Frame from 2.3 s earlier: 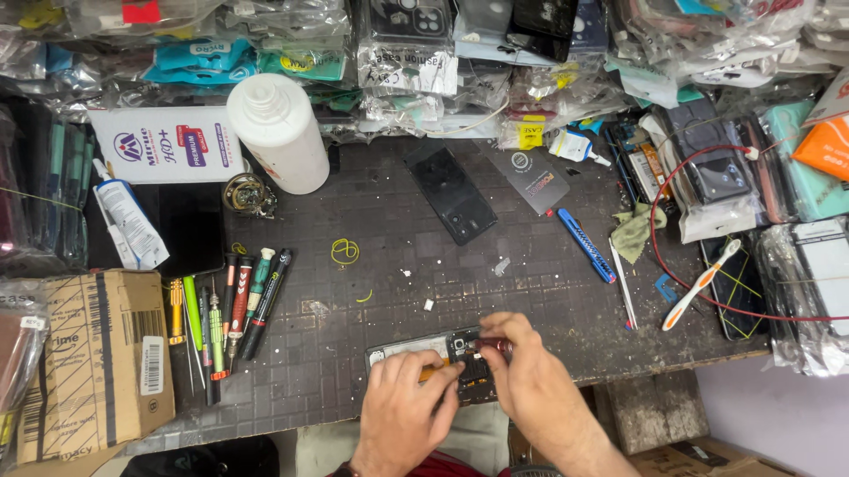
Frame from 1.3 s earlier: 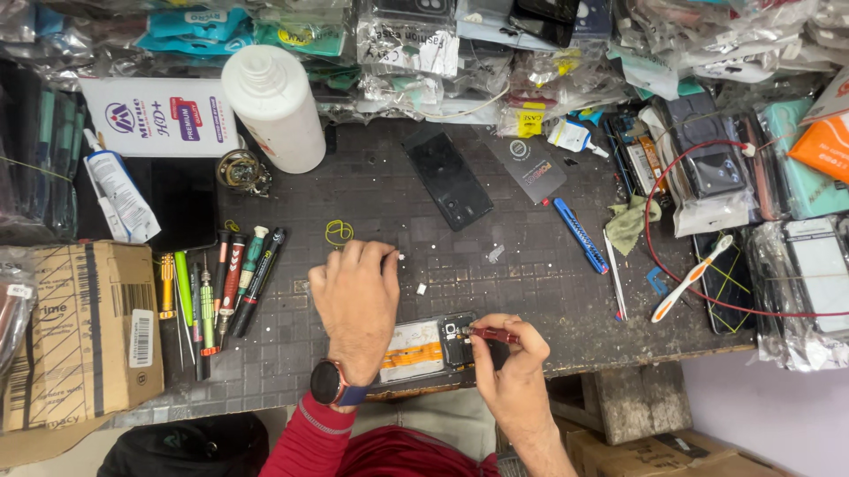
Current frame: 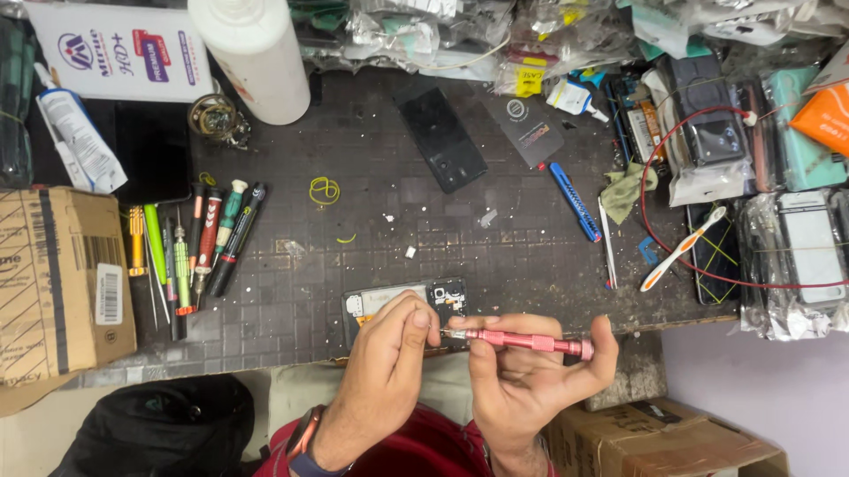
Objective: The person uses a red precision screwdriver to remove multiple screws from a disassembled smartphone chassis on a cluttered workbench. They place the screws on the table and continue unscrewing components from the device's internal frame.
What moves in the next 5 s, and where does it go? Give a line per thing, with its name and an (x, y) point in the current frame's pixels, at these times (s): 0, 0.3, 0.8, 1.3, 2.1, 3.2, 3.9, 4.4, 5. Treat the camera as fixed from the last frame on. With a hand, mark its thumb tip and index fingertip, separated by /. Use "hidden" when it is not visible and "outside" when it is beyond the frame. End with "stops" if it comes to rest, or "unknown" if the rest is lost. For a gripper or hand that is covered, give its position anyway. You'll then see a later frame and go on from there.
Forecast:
red precision screwdriver: (520, 341) (512, 345) (498, 365) (502, 358) (519, 313) (491, 340) (457, 344) (447, 345) (459, 340)
left hand: (425, 310)/(426, 337) (424, 312)/(426, 336) (425, 315)/(429, 333) (426, 321)/(435, 338) (428, 342)/(427, 333) (423, 343)/(433, 319) stops
right hand: (481, 338)/(600, 319) (472, 339)/(583, 324) (460, 344)/(549, 368) (461, 349)/(560, 343) (490, 313)/(561, 299) (464, 343)/(529, 322) (444, 352)/(472, 341) (444, 362)/(452, 347) (465, 357)/(477, 330)

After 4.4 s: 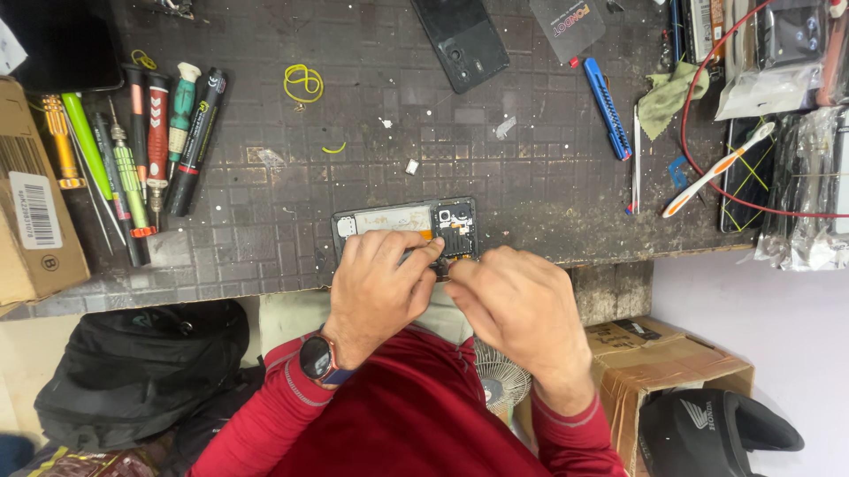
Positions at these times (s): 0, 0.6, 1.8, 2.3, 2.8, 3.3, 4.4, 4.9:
right hand: (449, 289)/(460, 274) (474, 286)/(490, 256) (465, 269)/(500, 267) (465, 287)/(489, 261) (464, 280)/(490, 265) (456, 289)/(475, 276) stops

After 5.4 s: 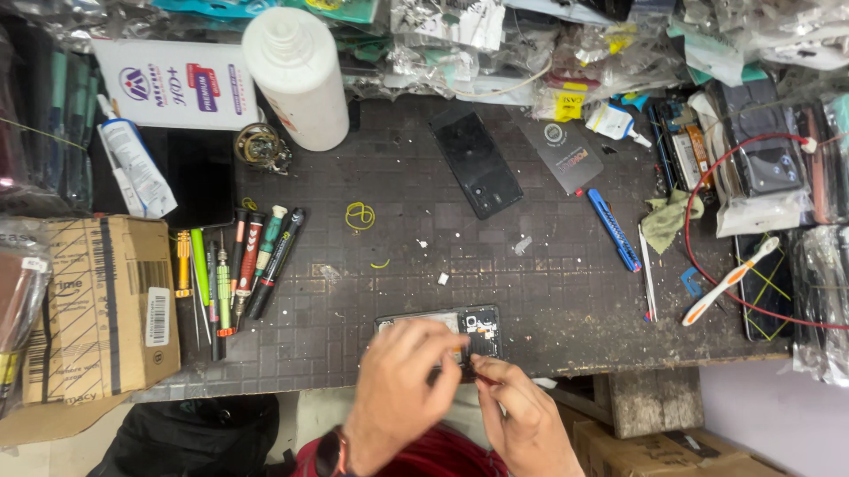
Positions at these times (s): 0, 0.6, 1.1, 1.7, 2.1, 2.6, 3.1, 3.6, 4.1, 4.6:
red precision screwdriver: (483, 378) (487, 375) (492, 372) (500, 373) (501, 372) (504, 372) (508, 370) (511, 372) (549, 372) (540, 366)
left hand: (450, 356)/(459, 340) (408, 218)/(398, 214) (404, 218)/(394, 215) (400, 264)/(401, 292) (396, 267)/(399, 297) (402, 262)/(400, 268) (416, 272)/(411, 266) (397, 270)/(405, 294) (407, 280)/(417, 317) (443, 318)/(450, 352)
right hand: (474, 381)/(500, 387) (477, 376)/(501, 373) (477, 372)/(498, 365) (478, 370)/(511, 364) (480, 370)/(512, 363) (482, 371)/(516, 361) (482, 369)/(518, 359) (486, 366)/(528, 357) (507, 367)/(606, 359) (486, 356)/(596, 346)

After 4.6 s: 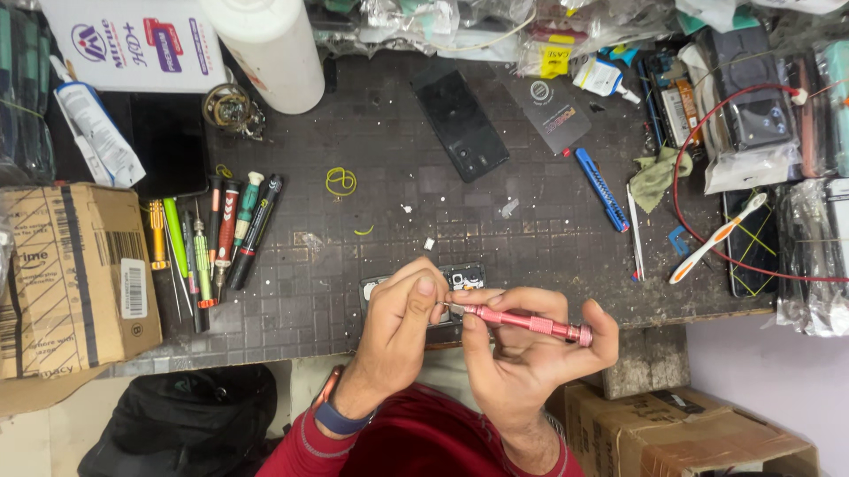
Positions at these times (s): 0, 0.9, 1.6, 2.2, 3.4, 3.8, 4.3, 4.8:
red precision screwdriver: (525, 322) (527, 325) (523, 314) (452, 267) (451, 252) (446, 254) stops
opened smartphone chassis: (423, 302) (423, 302) (423, 302) (426, 299) (444, 292) stops
left hand: (427, 278)/(436, 314) (437, 283)/(440, 311) (397, 291)/(421, 299) (391, 337)/(356, 302) (405, 329)/(378, 290) (407, 328)/(383, 301) stops
right hand: (472, 316)/(580, 299) (474, 316)/(578, 305) (474, 315)/(577, 286) (428, 278)/(479, 230) (423, 279)/(483, 211) (417, 277)/(475, 214) stops

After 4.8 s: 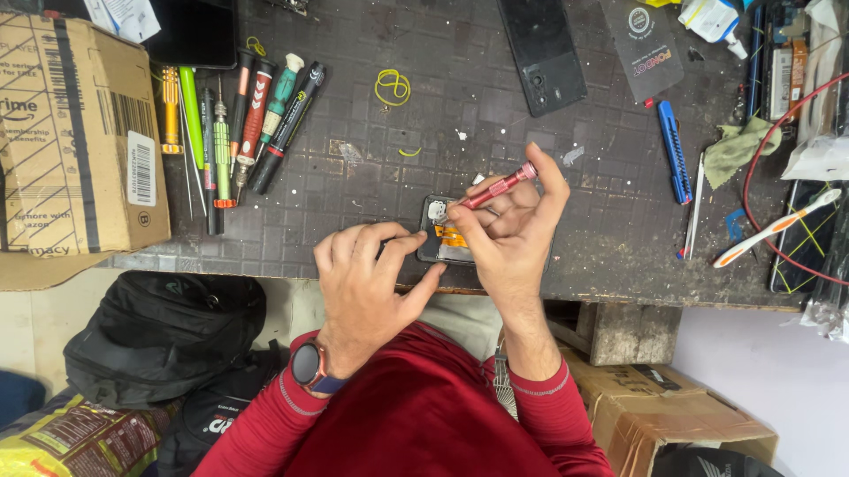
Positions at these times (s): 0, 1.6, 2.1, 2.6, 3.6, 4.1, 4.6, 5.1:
red precision screwdriver: (491, 191) (491, 189) (490, 189) (461, 222) (458, 220) (457, 218) (499, 211) (493, 214)
right hand: (458, 209)/(534, 150) (459, 205)/(527, 147) (459, 204)/(526, 148) (439, 227)/(468, 194) (458, 230)/(445, 212) (456, 225)/(456, 200) (461, 221)/(525, 178) (457, 224)/(515, 181)

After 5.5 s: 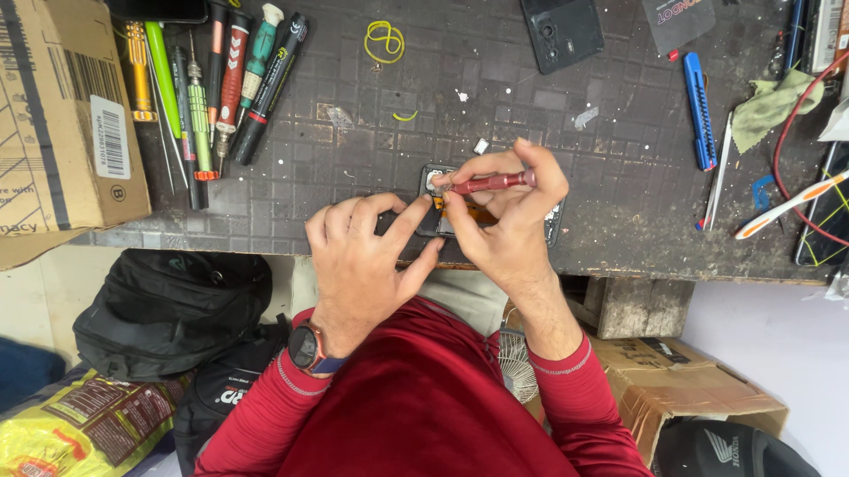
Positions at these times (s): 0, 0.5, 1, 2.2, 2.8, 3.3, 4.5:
red precision screwdriver: (488, 183) (447, 194) hidden hidden hidden hidden hidden
right hand: (451, 192)/(514, 143) (451, 205)/(446, 180) (440, 209)/(457, 190) (453, 225)/(428, 192) (435, 212)/(483, 192) (441, 198)/(491, 179) (440, 211)/(487, 193)

